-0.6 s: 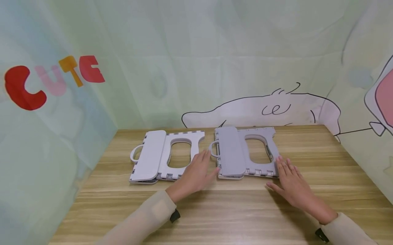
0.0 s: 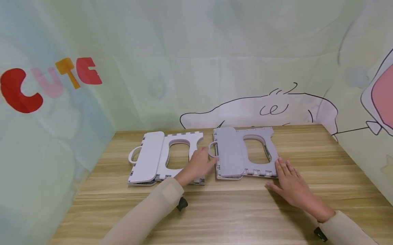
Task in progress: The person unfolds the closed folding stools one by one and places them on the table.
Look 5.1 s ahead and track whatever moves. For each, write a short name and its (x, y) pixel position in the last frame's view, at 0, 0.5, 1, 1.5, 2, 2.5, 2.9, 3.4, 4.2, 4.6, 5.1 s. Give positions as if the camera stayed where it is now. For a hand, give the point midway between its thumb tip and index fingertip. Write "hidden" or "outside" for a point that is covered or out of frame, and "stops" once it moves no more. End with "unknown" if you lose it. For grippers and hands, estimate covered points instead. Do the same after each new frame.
light gray folding stool: (247, 152) (247, 152) (247, 152) (247, 152) (248, 149) (250, 147) (253, 144) (257, 141) (265, 137) (269, 134) (275, 132)
left hand: (207, 154) (210, 153) (210, 149) (208, 146) (210, 140) (211, 134) (214, 129) (221, 124) (238, 110) (242, 104) (251, 101)
right hand: (262, 171) (263, 172) (263, 172) (263, 172) (265, 170) (267, 168) (270, 163) (273, 161) (280, 159) (282, 159) (284, 158)

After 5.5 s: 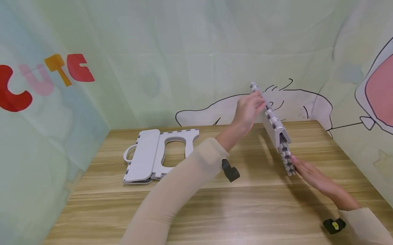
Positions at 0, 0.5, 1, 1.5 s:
light gray folding stool: (275, 128) (280, 127) (284, 126) (287, 126)
left hand: (253, 95) (270, 92) (280, 90) (282, 83)

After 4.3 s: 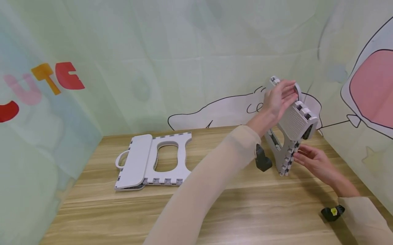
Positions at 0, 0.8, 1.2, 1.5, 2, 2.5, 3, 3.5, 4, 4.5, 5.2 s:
left hand: (286, 82) (280, 90) (269, 106) (265, 121) (271, 144) (277, 151) (278, 152) (278, 151) (277, 152) (276, 152) (273, 153)

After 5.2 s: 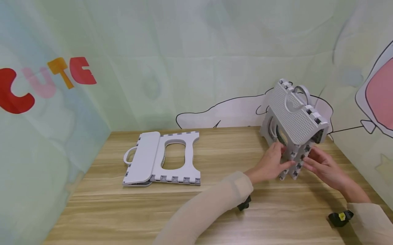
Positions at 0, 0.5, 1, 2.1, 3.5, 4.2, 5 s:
light gray folding stool: (294, 129) (292, 129) (290, 129) (286, 130) (281, 131) (279, 132) (277, 133)
left hand: (281, 156) (278, 155) (274, 156) (267, 156) (259, 156) (256, 156) (252, 157)

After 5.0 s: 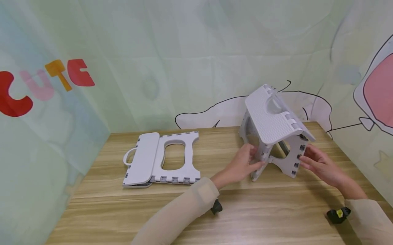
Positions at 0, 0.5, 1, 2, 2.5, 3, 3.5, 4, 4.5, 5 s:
left hand: (252, 156) (250, 156) (248, 157) (246, 151) (240, 128) (251, 115) (258, 109) stops
right hand: (290, 151) (290, 151) (290, 152) (294, 149) (309, 134) (302, 115) (279, 106) (274, 105) stops

